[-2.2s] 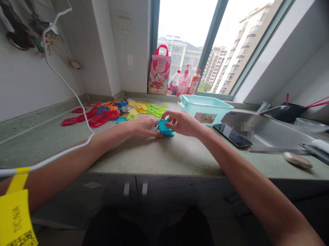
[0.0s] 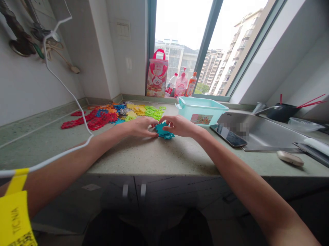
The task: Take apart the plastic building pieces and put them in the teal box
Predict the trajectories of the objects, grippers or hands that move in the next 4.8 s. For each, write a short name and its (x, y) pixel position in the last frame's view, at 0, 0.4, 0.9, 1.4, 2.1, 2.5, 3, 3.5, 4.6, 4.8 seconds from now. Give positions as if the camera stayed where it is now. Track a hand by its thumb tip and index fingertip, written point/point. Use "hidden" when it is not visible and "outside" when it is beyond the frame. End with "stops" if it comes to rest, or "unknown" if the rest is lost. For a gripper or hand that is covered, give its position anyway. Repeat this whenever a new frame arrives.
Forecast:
right hand: (164, 128)/(159, 125) (164, 128)/(159, 125) (163, 133)/(159, 126) (164, 136)/(159, 126) (164, 129)/(157, 125) (164, 128)/(157, 125) (164, 128)/(157, 125) (164, 128)/(157, 125) (164, 131)/(158, 126) (164, 133)/(158, 126)

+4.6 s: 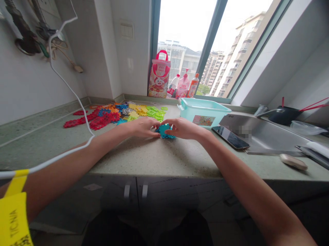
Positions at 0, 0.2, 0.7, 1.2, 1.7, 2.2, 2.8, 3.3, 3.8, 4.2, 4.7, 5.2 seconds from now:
right hand: (166, 132)/(161, 126) (167, 133)/(161, 126) (166, 134)/(160, 127) (166, 135)/(160, 127) (166, 135)/(160, 127) (166, 136)/(160, 126) (166, 137)/(161, 127) (166, 139)/(160, 127) (167, 131)/(159, 127) (169, 121)/(165, 118) (169, 128)/(165, 126) (166, 134)/(166, 126)

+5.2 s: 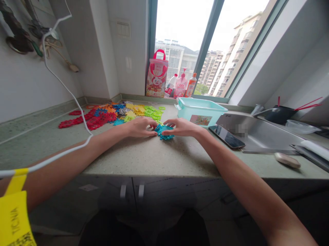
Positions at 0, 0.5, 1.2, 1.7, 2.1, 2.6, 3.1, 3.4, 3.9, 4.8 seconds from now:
stack of teal building pieces: (164, 132) (164, 130) (164, 129) (167, 123) (197, 98) (195, 104) hidden hidden hidden hidden
small cluster of teal building pieces: hidden hidden hidden hidden (180, 127) (180, 127) (180, 127) (179, 129) (191, 98) hidden
left hand: (157, 134)/(156, 131) (156, 133)/(157, 130) (152, 129)/(153, 126) (151, 129)/(153, 126) (151, 129)/(153, 127) (152, 129)/(153, 126) (151, 128)/(152, 125) (151, 127)/(152, 124) (149, 127)/(150, 124) (149, 125)/(149, 117)
right hand: (162, 134)/(163, 126) (164, 133)/(161, 124) (163, 133)/(161, 123) (165, 125)/(162, 119) (193, 98)/(192, 92) (195, 103)/(195, 101) (174, 121)/(172, 117) (173, 133)/(170, 124) (185, 103)/(182, 93) (190, 102)/(186, 93)

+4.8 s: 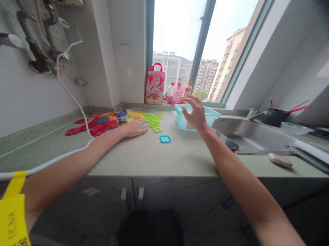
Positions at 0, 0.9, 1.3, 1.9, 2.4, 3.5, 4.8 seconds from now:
teal frame-shaped building piece: (165, 139) (160, 138) (162, 138) (162, 132) (190, 108) hidden hidden
single teal building piece: (120, 129) (120, 129) (120, 129) (120, 129) (120, 129) (156, 137) (180, 109)
left hand: (148, 130)/(148, 124) (146, 128)/(148, 123) (116, 118)/(108, 117) (114, 122)/(107, 119) (123, 129)/(120, 126) (156, 135)/(157, 132) (144, 128)/(139, 129)
right hand: (184, 108)/(181, 101) (152, 132)/(153, 133) (158, 141)/(156, 135) (161, 136)/(154, 130) (189, 108)/(188, 103) (162, 125)/(158, 125) (177, 109)/(177, 104)

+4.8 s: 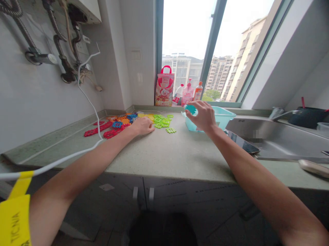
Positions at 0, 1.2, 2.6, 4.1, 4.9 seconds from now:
left hand: (155, 129)/(149, 129) (156, 131)/(157, 129) (157, 131)/(157, 126) (162, 135)/(165, 130) (149, 127)/(147, 124)
right hand: (188, 110)/(187, 105) (191, 112)/(195, 109) (191, 118)/(194, 112) (168, 136)/(165, 132) (171, 137)/(169, 133)

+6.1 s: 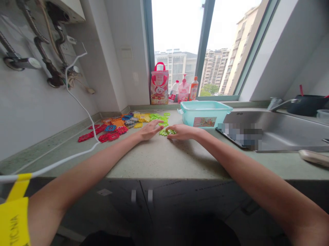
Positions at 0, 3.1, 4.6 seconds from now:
bunch of lime green building pieces: (163, 125) (164, 134) (162, 137)
left hand: (164, 127)/(164, 123) (155, 132)/(156, 125) (156, 135)/(159, 128)
right hand: (167, 137)/(166, 131) (159, 118)/(158, 117) (157, 132)/(158, 128)

